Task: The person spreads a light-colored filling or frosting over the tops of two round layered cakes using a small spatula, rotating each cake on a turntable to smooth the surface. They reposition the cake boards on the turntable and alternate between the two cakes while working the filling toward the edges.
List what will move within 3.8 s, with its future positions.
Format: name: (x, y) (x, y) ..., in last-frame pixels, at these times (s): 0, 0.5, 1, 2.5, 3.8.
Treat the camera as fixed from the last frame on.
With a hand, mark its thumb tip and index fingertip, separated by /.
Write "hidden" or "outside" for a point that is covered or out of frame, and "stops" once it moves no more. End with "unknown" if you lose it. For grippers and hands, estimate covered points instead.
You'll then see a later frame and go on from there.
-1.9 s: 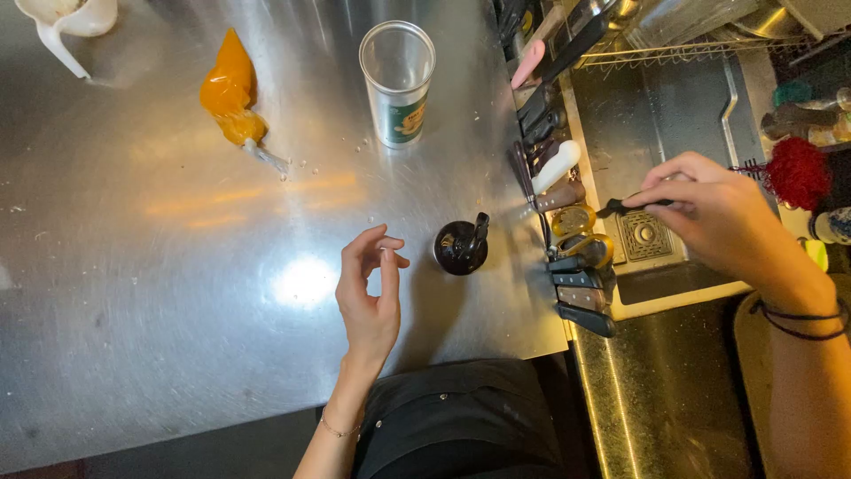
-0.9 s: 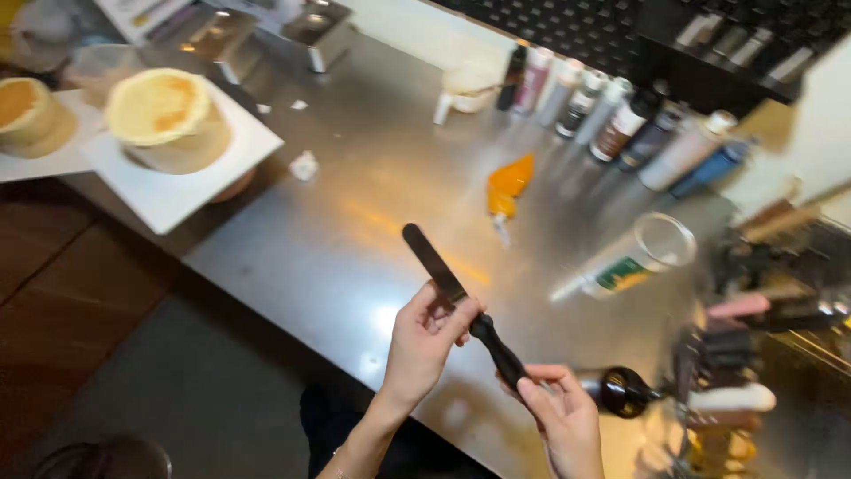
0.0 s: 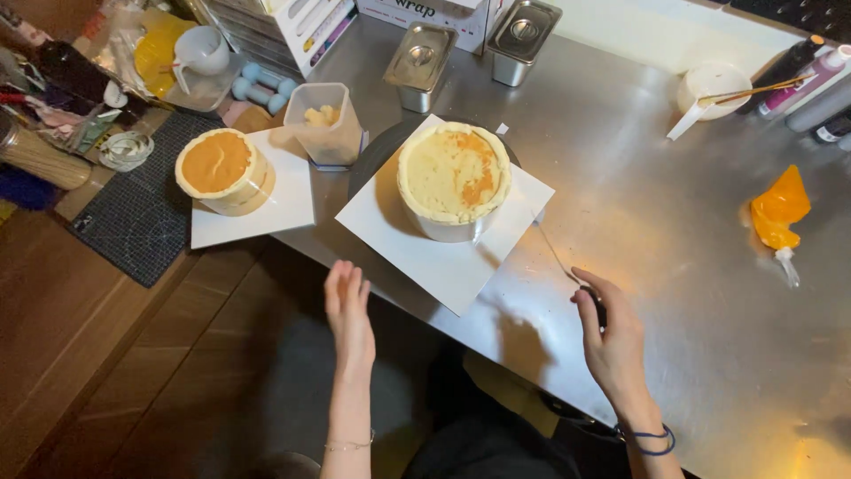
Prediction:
offset spatula with black handle: (574, 277) (515, 266) (539, 256) (541, 252) (494, 239)
pale frosted cake on white square board: (452, 190) (438, 185) (461, 189) (452, 176) (445, 166)
left hand: (350, 271)/(343, 259) (385, 284)/(396, 274) (362, 285)/(380, 269) (372, 281)/(391, 270) (400, 276)/(411, 276)
right hand: (571, 299)/(568, 274) (515, 275)/(518, 254) (534, 269)/(540, 255) (539, 261)/(537, 243) (490, 247)/(491, 229)

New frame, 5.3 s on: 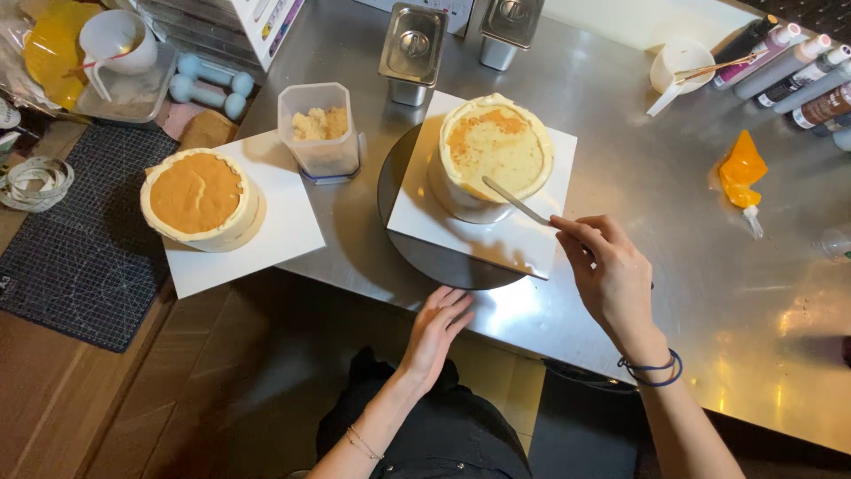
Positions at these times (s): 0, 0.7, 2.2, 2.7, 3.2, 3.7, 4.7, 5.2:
offset spatula with black handle: (561, 229) (550, 227) (515, 287) (593, 221) (574, 167) (602, 186) (613, 213) (604, 207)
pale frosted cake on white square board: (491, 165) (478, 159) (466, 176) (466, 184) (461, 166) (474, 158) (481, 157) (476, 152)
left hand: (452, 303)/(453, 283) (446, 299)/(448, 275) (410, 311)/(405, 270) (405, 301)/(402, 265) (396, 267)/(412, 254) (374, 250)/(381, 230) (371, 244)/(372, 223) (372, 244)/(372, 222)
right hand: (559, 240)/(553, 224) (546, 236)/(542, 221) (518, 297)/(511, 279) (600, 235)/(593, 217) (581, 175)/(575, 163) (602, 194)/(599, 180) (614, 223)/(607, 209) (602, 215)/(597, 202)

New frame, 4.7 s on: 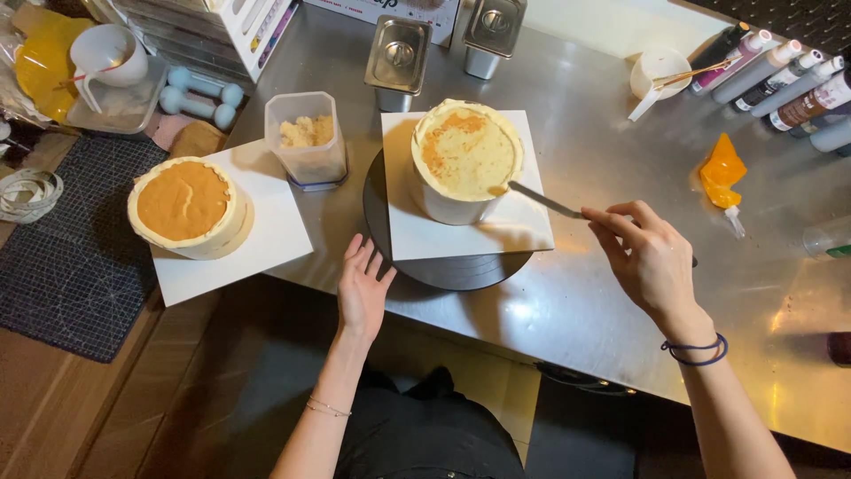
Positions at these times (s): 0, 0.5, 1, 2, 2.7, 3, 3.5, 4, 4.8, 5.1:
offset spatula with black handle: (592, 218) (583, 212) (584, 218) (598, 225) (596, 256) (559, 290) (541, 267) (546, 274) (559, 270) (562, 264)
pale frosted cake on white square board: (465, 166) (461, 161) (470, 166) (482, 193) (465, 205) (468, 202) (479, 193) (480, 185) stops
left hand: (359, 252)/(361, 232) (360, 252)/(361, 232) (367, 259)/(365, 239) (334, 230)/(355, 216) (317, 218)/(348, 208) (319, 220)/(351, 208) (357, 268)/(385, 253) (385, 286)/(428, 280) (379, 277)/(419, 276) (370, 276)/(409, 274)
right hand: (593, 227)/(586, 214) (580, 220)/(575, 208) (582, 223)/(578, 211) (615, 232)/(607, 223) (601, 265)/(596, 252) (569, 299)/(558, 287) (552, 280)/(542, 265) (548, 288)/(549, 266) (555, 281)/(554, 260) (559, 275)/(556, 258)

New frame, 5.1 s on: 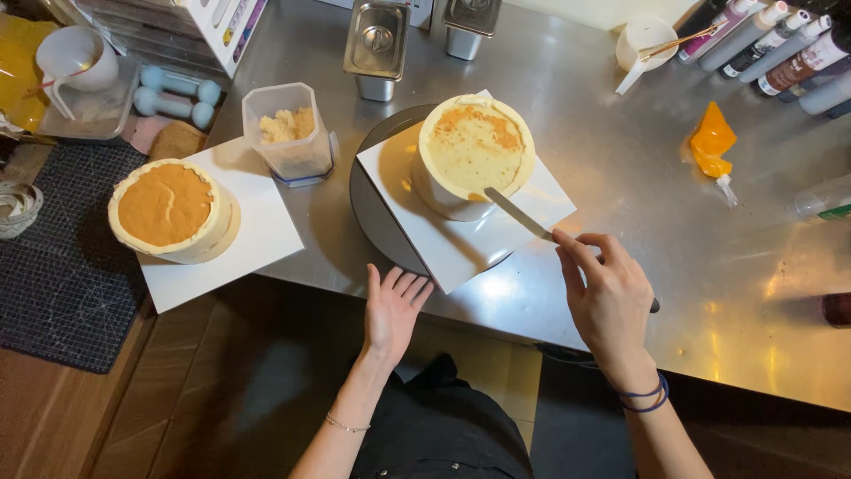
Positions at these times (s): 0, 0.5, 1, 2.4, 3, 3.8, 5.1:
offset spatula with black handle: (561, 241) (580, 243) (589, 233) (651, 184) (571, 112) (523, 165) (567, 214)
pale frosted cake on white square board: (472, 165) (469, 166) (472, 171) (462, 151) (458, 154) (452, 152) (450, 152)
left hand: (367, 268)/(406, 263) (341, 259)/(383, 250) (339, 257)/(379, 247) (422, 284)/(435, 280) (405, 281)/(421, 264) (413, 285)/(429, 278) (407, 282)/(409, 263)
right hand: (558, 252)/(554, 235) (575, 254)/(572, 231) (586, 244)/(586, 226) (630, 175)/(647, 171) (559, 118)/(558, 100) (500, 163)/(511, 161) (557, 222)/(556, 209)

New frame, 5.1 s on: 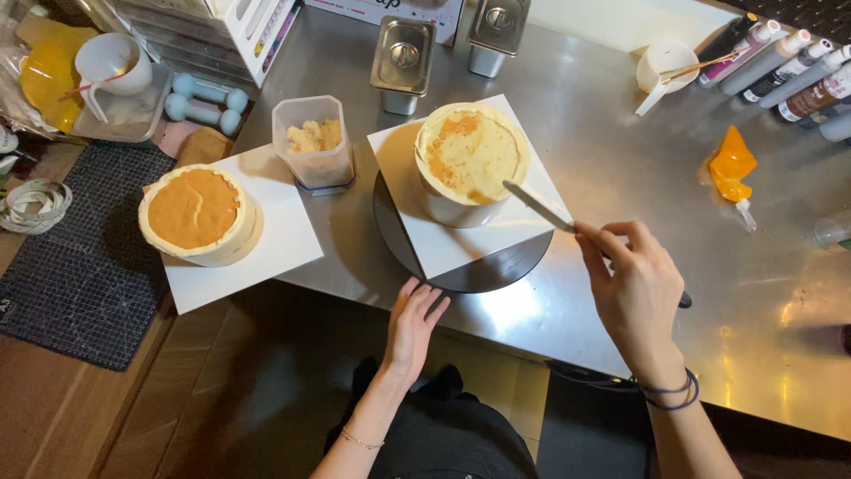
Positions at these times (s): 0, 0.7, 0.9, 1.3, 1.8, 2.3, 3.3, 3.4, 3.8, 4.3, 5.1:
offset spatula with black handle: (585, 234) (542, 258) (549, 258) (556, 269) (548, 297) (564, 283) (574, 258) (558, 252) (578, 236) (557, 220) (554, 232)
pale frosted cake on white square board: (468, 168) (450, 175) (451, 179) (454, 191) (462, 201) (458, 203) (451, 189) (451, 188) (449, 185) (444, 177) (448, 176)
left hand: (420, 293)/(423, 274) (381, 284)/(381, 260) (376, 289)/(371, 255) (419, 316)/(425, 293) (446, 328)/(454, 301) (441, 323)/(451, 298) (372, 289)/(380, 265) (369, 286)/(377, 262) (356, 274)/(364, 250) (337, 261)/(349, 238) (339, 251)/(347, 230)
right hand: (574, 241)/(574, 229) (536, 264)/(535, 254) (546, 266)/(544, 255) (555, 276)/(553, 260) (549, 304)/(543, 287) (567, 295)/(556, 281) (575, 266)/(572, 247) (560, 261)/(557, 241) (574, 243)/(572, 223) (560, 227)/(557, 211) (565, 221)/(556, 231)

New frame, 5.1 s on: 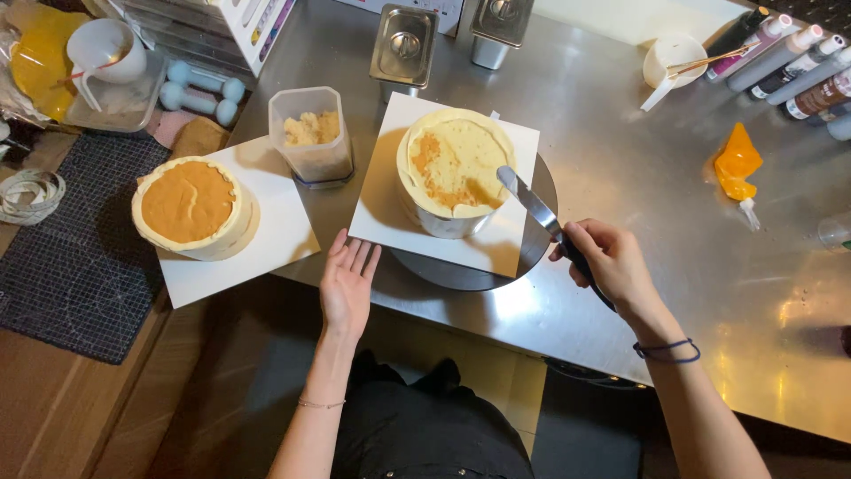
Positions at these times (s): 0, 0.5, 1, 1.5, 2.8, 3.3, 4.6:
offset spatula with black handle: (558, 236) (574, 242) (579, 222) (563, 261) (579, 299) (602, 201) (569, 263)
pale frosted cake on white square board: (452, 174) (452, 175) (453, 176) (453, 184) (458, 199) (463, 207) (473, 209)
left hand: (339, 249)/(347, 227) (339, 252)/(346, 229) (348, 262)/(355, 238) (373, 292)/(379, 264) (380, 297)/(367, 276) (380, 292)/(388, 270) (406, 311)/(414, 291)
right hand: (570, 225)/(561, 235) (585, 234)/(578, 258) (580, 235)/(571, 212) (568, 272)/(555, 249) (596, 307)/(594, 299) (599, 206)/(594, 199) (570, 275)/(570, 249)

